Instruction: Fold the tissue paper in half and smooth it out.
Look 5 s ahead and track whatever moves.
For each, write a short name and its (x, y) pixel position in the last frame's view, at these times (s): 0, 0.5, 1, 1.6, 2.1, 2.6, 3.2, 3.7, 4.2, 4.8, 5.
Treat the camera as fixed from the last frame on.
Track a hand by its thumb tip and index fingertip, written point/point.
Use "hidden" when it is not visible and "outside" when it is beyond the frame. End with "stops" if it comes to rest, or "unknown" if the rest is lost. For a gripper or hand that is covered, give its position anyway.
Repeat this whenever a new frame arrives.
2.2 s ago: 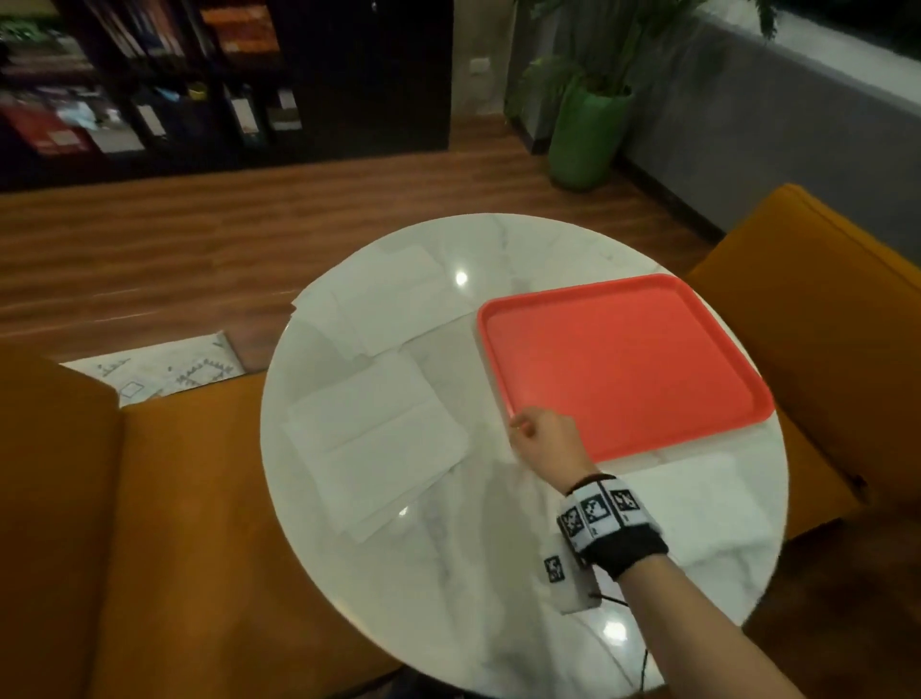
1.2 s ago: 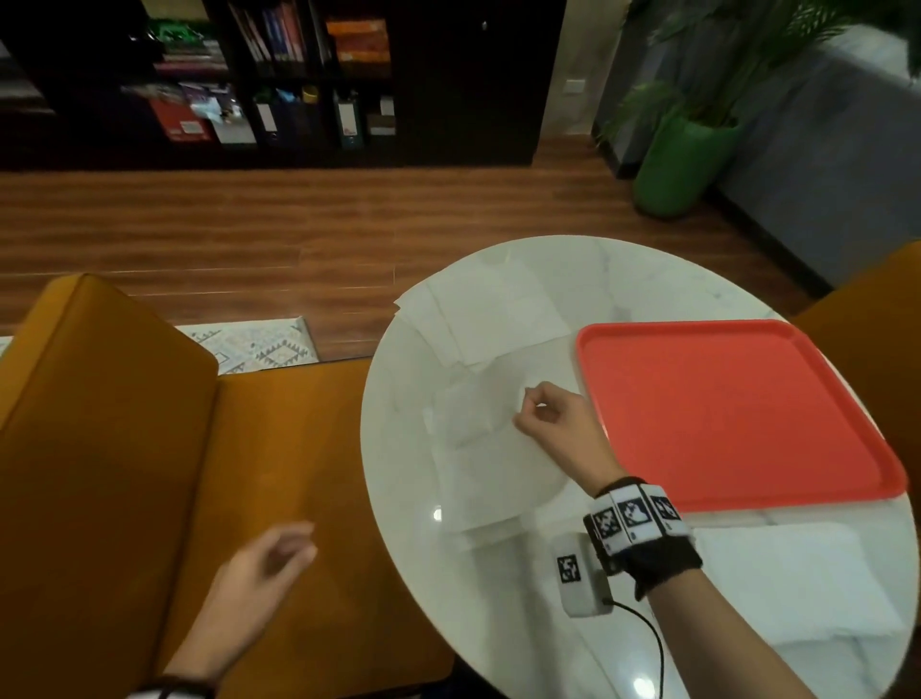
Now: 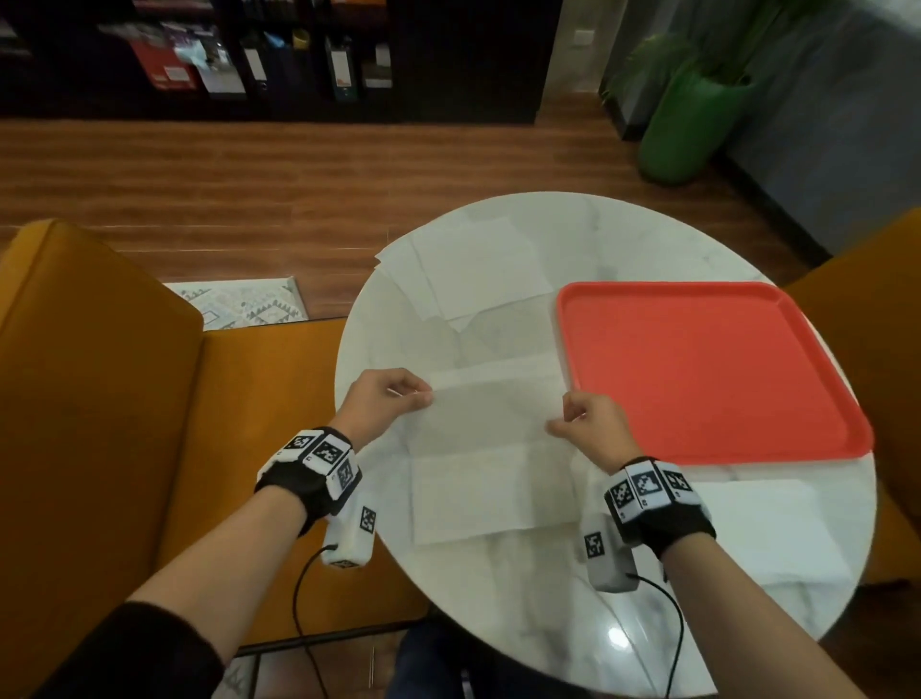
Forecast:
white tissue paper: (492, 458) (496, 463) (506, 464) (477, 472) (459, 483) (575, 420) (686, 490) (751, 531) stops
white tissue paper: (492, 369) (492, 369) (492, 369) (492, 369) (492, 369) (492, 369) (492, 369) (492, 369) (491, 427) (490, 459) (501, 462)
left hand: (434, 399)/(429, 396) (452, 502)/(449, 484) (452, 482)/(429, 423) (452, 484)/(427, 420) (445, 457)/(433, 433) (559, 366)/(565, 377) unknown
right hand: (548, 427)/(569, 426) (596, 462)/(565, 455) (434, 476)/(438, 434) (522, 468)/(530, 430) (493, 472)/(502, 424) (635, 443)/(639, 437) unknown

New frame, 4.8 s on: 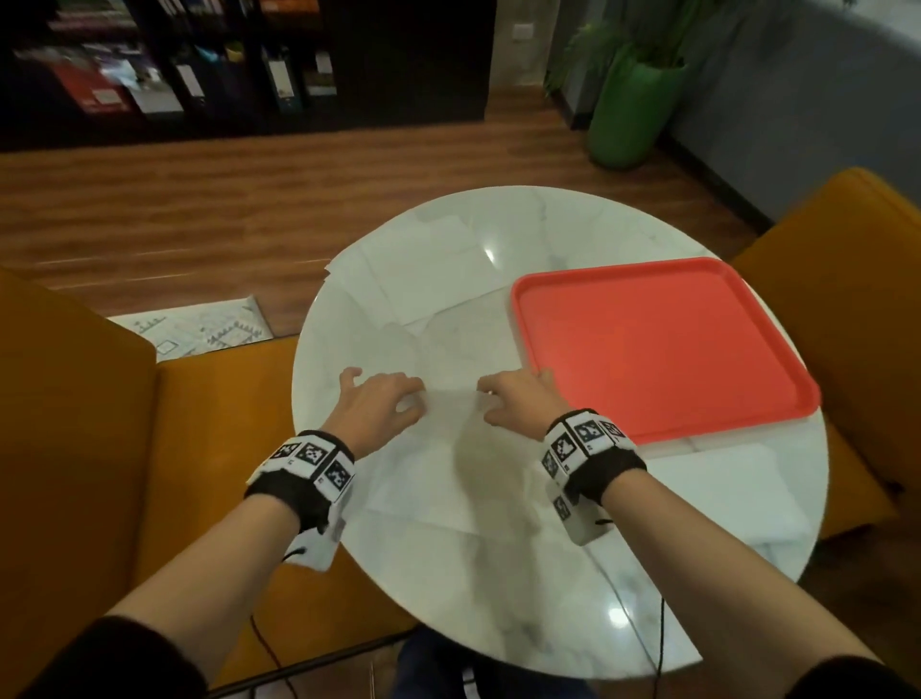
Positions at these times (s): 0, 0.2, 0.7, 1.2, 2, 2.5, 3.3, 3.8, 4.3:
white tissue paper: (453, 461) (465, 463) (454, 474) (445, 479) (481, 491) (670, 456) (703, 485) (719, 499) (719, 499)
left hand: (421, 399)/(424, 397) (408, 420)/(422, 413) (371, 468)/(400, 448) (420, 480)/(409, 428) (465, 476)/(467, 471) (531, 448)/(537, 435) unknown
right hand: (491, 411)/(478, 395) (510, 418)/(503, 415) (531, 487)/(498, 461) (443, 485)/(449, 444) (493, 502)/(503, 445) (748, 450)/(732, 443) unknown

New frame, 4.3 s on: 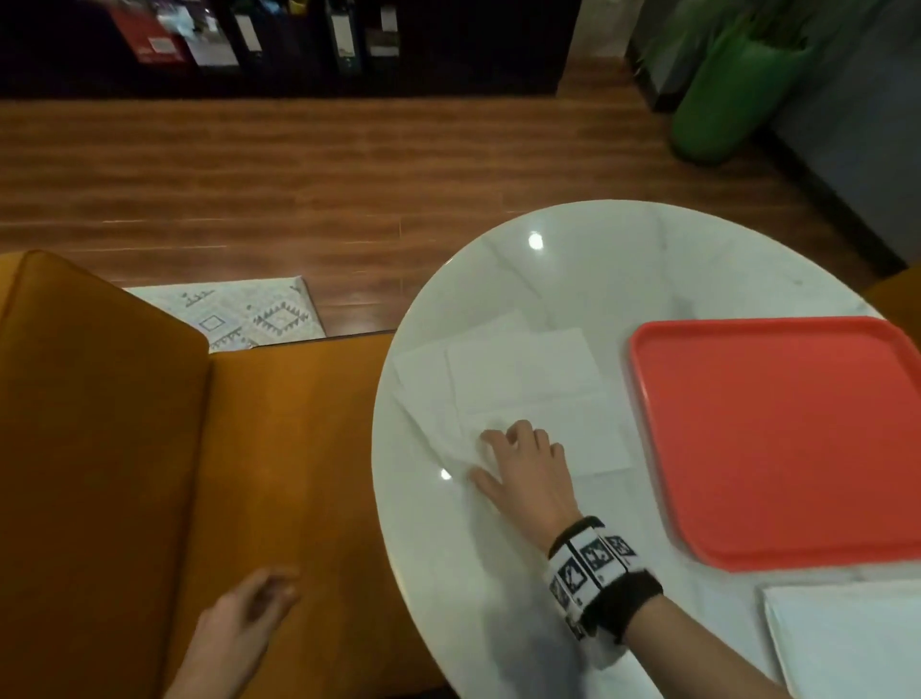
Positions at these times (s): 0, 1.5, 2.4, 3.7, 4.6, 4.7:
white tissue paper: hidden (516, 526) (482, 572) (507, 573) (701, 621) (792, 632)

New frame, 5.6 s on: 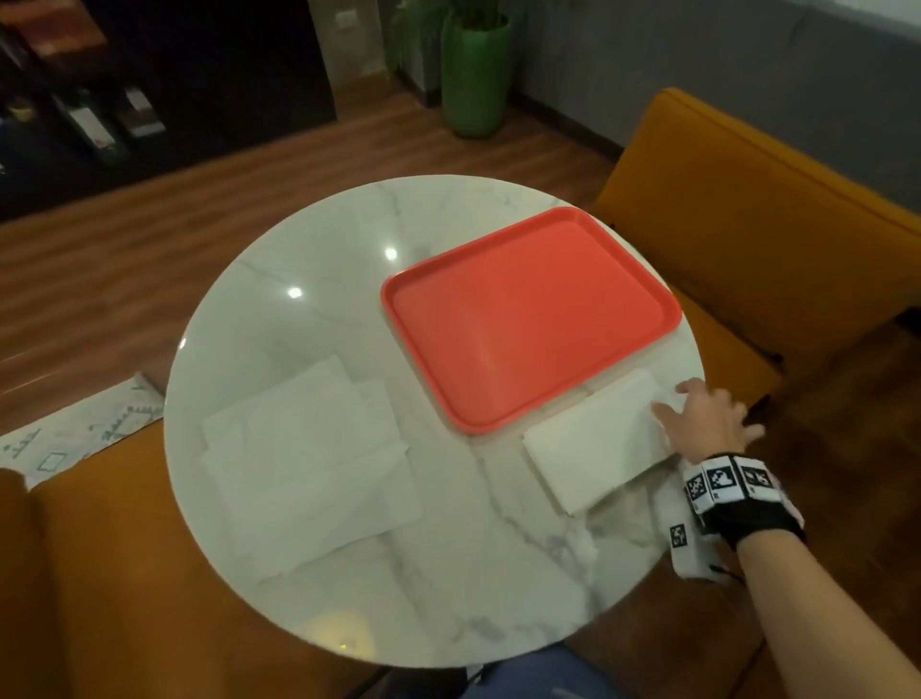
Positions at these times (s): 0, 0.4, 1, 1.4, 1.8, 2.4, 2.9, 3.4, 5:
white tissue paper: (585, 435) (618, 433) (618, 433) (618, 433) (618, 433) (618, 433) (618, 433) (618, 433) hidden
white tissue paper: (319, 478) (319, 478) (299, 484) (299, 501) (322, 514) (328, 523) (330, 518) (331, 519) hidden

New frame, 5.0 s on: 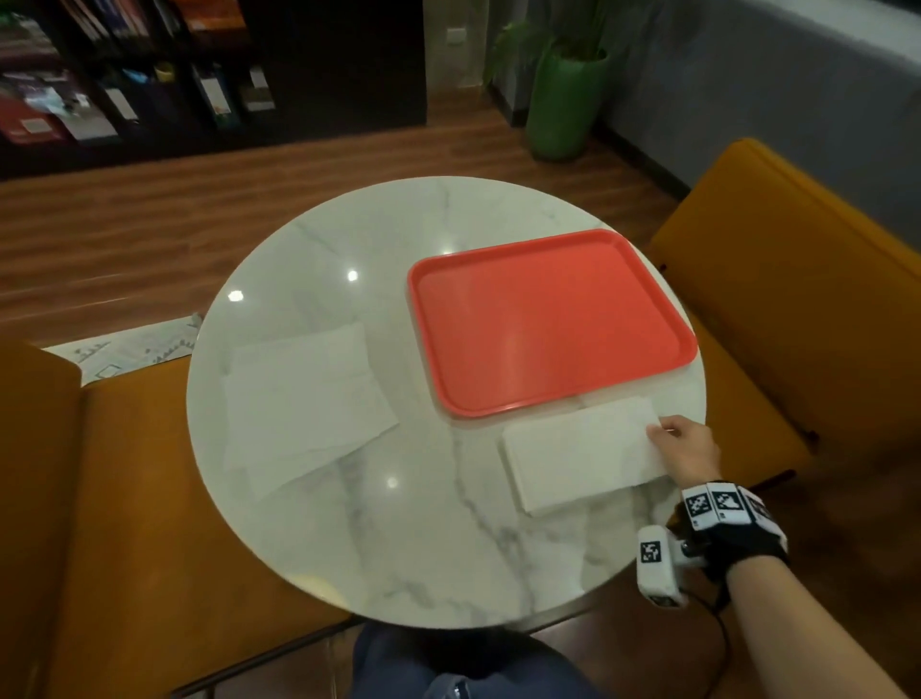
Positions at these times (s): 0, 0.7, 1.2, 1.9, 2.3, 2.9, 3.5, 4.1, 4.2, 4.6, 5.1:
white tissue paper: (307, 408) (307, 408) (292, 399) (261, 381) (272, 402) (314, 435) (326, 446) (329, 441) (331, 445) (332, 445) (329, 453)

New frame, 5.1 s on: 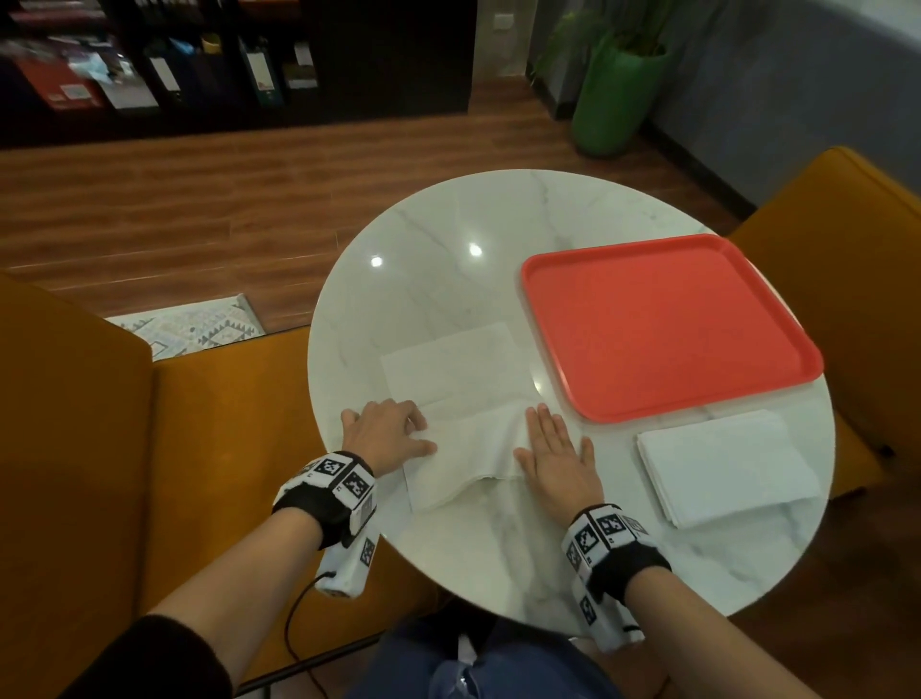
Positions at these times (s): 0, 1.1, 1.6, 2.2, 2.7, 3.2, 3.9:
white tissue paper: (463, 453) (725, 441) (727, 452) (730, 465) stops
white tissue paper: (453, 378) (453, 378) (453, 378) (463, 399) (473, 422) (475, 411) (466, 418)
left hand: (437, 439)/(423, 424) (474, 472)/(481, 460) unknown
right hand: (522, 446)/(534, 409) (796, 417)/(782, 420) unknown

